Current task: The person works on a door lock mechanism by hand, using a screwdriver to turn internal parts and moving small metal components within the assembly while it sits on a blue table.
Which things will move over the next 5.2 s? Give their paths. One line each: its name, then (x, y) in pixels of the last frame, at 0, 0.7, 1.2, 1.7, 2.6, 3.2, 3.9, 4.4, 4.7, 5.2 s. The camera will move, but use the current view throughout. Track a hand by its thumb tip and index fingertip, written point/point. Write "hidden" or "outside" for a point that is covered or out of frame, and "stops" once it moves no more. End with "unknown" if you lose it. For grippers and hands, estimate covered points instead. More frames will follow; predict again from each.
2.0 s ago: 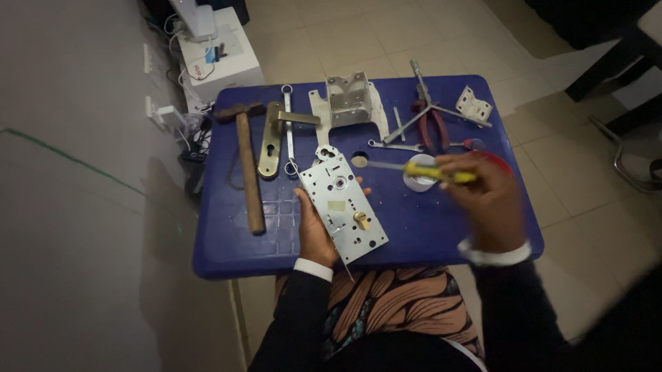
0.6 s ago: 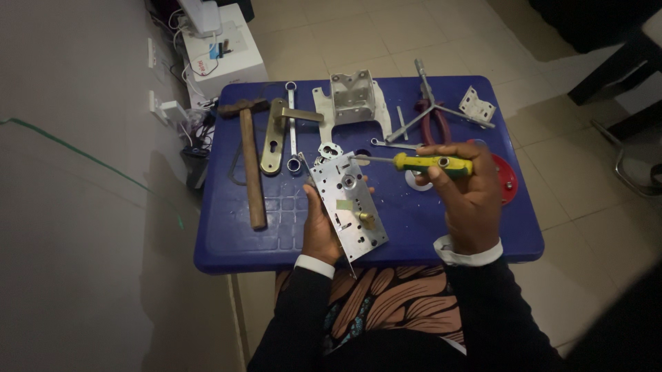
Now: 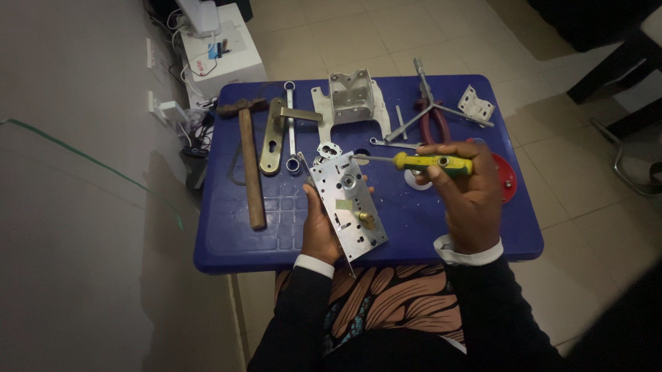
green and yellow screwdriver: (416, 162) (413, 144) (412, 151) (402, 153) (406, 157) (413, 156) (407, 148) (408, 157) (402, 152) (409, 153)
right hand: (433, 167)/(444, 154) (434, 147)/(423, 126) (430, 159)/(436, 132) (425, 165)/(441, 140) (422, 166)/(431, 152) (432, 152)/(443, 142) (442, 157)/(437, 123) (428, 159)/(447, 142) (428, 163)/(439, 136) (438, 163)/(442, 134)

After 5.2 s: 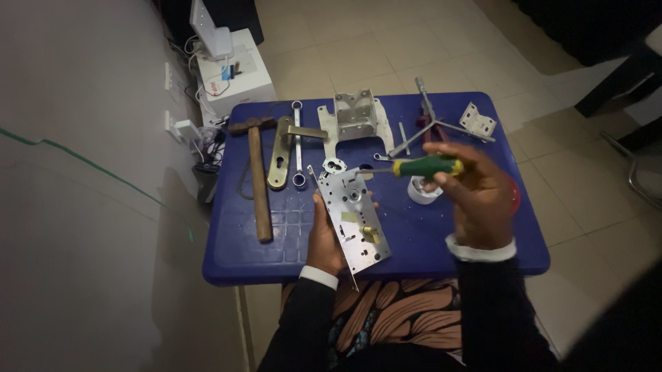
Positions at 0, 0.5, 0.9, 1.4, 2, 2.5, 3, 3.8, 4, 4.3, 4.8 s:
right hand: (438, 176)/(441, 149) (436, 168)/(452, 151) (431, 179)/(438, 152) (440, 181)/(438, 140) (428, 186)/(430, 155) (429, 175)/(435, 144) (423, 187)/(424, 163) (417, 187)/(412, 168) (417, 185)/(415, 165) (426, 181)/(431, 164) (425, 182)/(429, 153)

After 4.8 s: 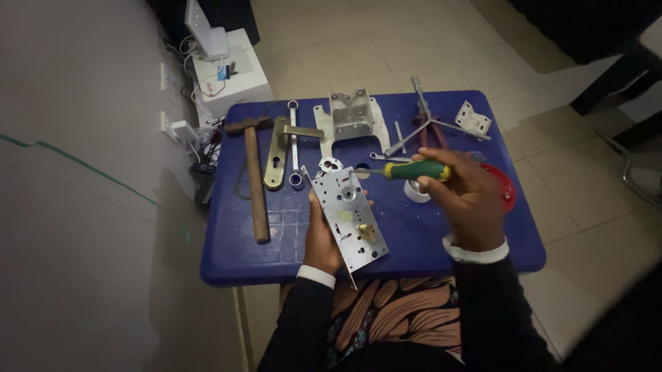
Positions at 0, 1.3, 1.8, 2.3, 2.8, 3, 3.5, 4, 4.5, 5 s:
right hand: (420, 181)/(423, 152) (428, 189)/(429, 164) (426, 166)/(416, 152) (411, 166)/(409, 139) (410, 169)/(414, 148) (421, 173)/(419, 153) (420, 168)/(416, 157) (429, 171)/(418, 145) (414, 187)/(403, 160) (421, 164)/(425, 143)

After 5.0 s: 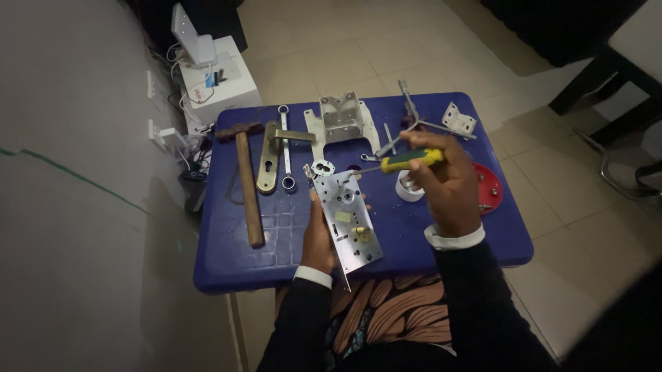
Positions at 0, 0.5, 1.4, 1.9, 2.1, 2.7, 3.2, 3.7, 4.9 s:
green and yellow screwdriver: (397, 162) (397, 164) (400, 165) (391, 160) (392, 157) (391, 160) (397, 156) (400, 161) (373, 192)
right hand: (413, 164)/(417, 143) (411, 169)/(413, 149) (405, 164)/(413, 149) (396, 169)/(411, 143) (396, 164)/(413, 137) (402, 166)/(397, 146) (404, 148)/(415, 139) (418, 154)/(422, 145) (379, 213)/(382, 191)

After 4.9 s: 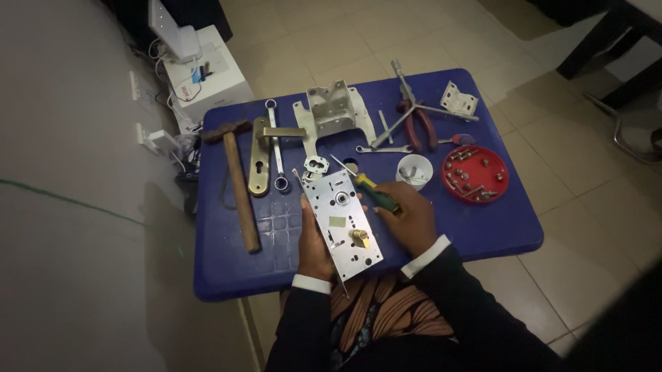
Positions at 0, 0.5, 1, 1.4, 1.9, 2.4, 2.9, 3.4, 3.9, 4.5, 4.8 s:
right hand: (376, 210)/(378, 187) (377, 211)/(380, 186) (419, 181)/(425, 169) (408, 191)/(425, 152) (401, 198)/(418, 159) (412, 177)/(414, 172) (408, 180)/(404, 176) (404, 179)/(405, 176) (401, 177)/(403, 175) (402, 170)/(405, 169) (406, 174)/(410, 173)

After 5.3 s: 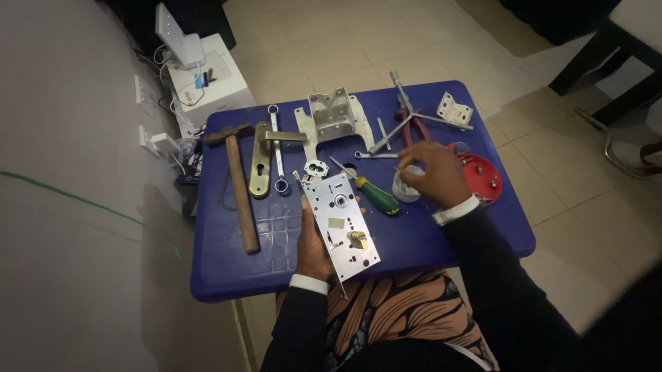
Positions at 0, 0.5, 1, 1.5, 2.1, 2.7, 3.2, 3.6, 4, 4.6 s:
small metal screw: hidden hidden (400, 173) (402, 170) (404, 171) (405, 171) (400, 166) (371, 183) (333, 195) (315, 193)
right hand: (402, 174)/(405, 170) (399, 181)/(401, 176) (402, 176)/(401, 172) (405, 177)/(407, 173) (410, 174)/(410, 172) (411, 175)/(411, 167) (404, 171)/(403, 165) (377, 187)/(377, 184) (336, 192)/(337, 189) (320, 194)/(322, 178)

